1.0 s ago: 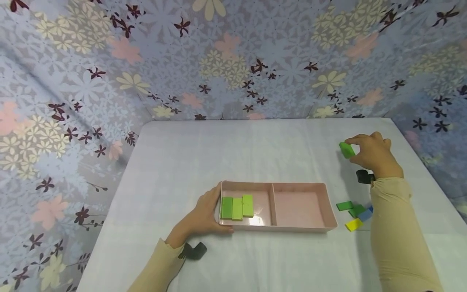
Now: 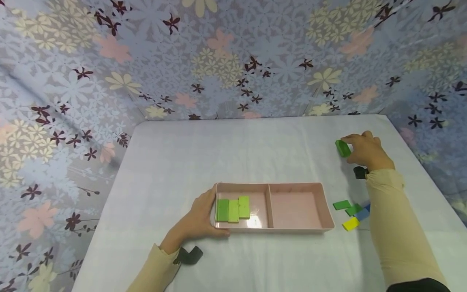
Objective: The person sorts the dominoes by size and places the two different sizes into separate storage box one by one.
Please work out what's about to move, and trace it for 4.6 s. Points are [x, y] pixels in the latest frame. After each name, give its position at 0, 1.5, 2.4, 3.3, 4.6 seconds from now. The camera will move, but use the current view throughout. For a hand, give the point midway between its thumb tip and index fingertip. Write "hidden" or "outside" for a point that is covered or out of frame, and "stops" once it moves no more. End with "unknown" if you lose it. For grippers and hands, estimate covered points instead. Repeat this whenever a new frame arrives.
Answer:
stack of large green dominoes: [343, 148] [343, 155] [344, 166] [336, 177] [328, 187]
right hand: [348, 150] [345, 156] [349, 168] [341, 179] [331, 188]

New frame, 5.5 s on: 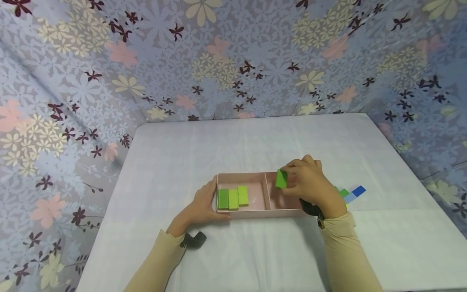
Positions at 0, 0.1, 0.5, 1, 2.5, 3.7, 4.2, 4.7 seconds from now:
stack of large green dominoes: [282, 179] [279, 180] [265, 182] [256, 187] [250, 193] [251, 196] [252, 200] [256, 202]
right hand: [285, 181] [283, 181] [269, 183] [260, 188] [253, 195] [253, 197] [254, 198] [274, 183]

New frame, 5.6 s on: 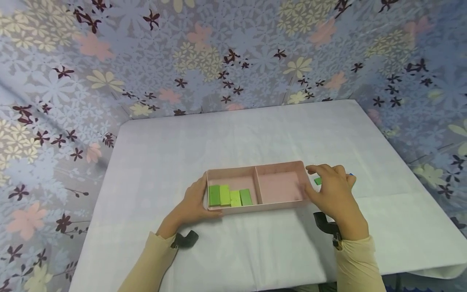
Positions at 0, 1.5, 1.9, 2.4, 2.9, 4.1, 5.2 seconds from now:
small yellow domino: [330, 196] [330, 196] [330, 196] [330, 196] [330, 195] [326, 184] [305, 180]
right hand: [310, 176] [342, 196] [342, 195] [337, 196] [335, 197] [332, 185] [310, 182]

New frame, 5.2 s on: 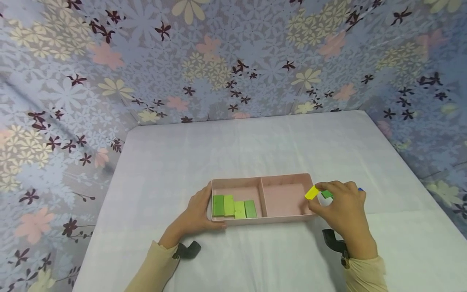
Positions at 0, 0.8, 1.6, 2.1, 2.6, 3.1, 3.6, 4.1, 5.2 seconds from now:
small yellow domino: [312, 192] [284, 196] [272, 199] [269, 201] stops
right hand: [317, 194] [290, 198] [277, 201] [274, 203] [270, 198] [269, 196] [283, 191] [308, 187] [334, 192]

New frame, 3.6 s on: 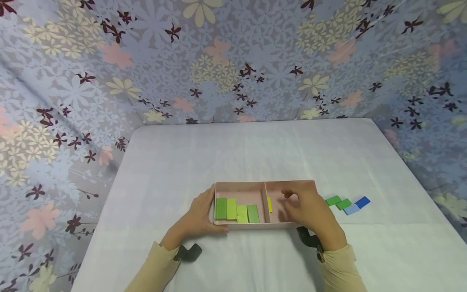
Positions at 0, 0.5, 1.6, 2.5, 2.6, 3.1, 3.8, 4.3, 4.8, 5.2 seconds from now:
right hand: [288, 196] [313, 194] [339, 200] [338, 201] [338, 200] [336, 200] [337, 197] [337, 197] [333, 196] [333, 195]

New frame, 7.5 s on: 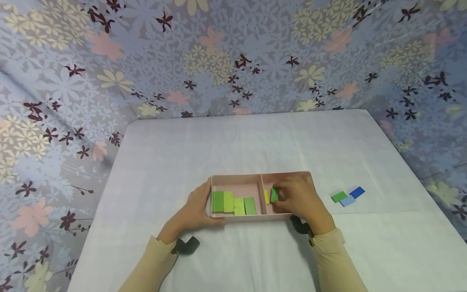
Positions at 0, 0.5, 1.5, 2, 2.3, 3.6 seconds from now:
right hand: [279, 195] [277, 196] [276, 190] [336, 179] [344, 187] [342, 196]

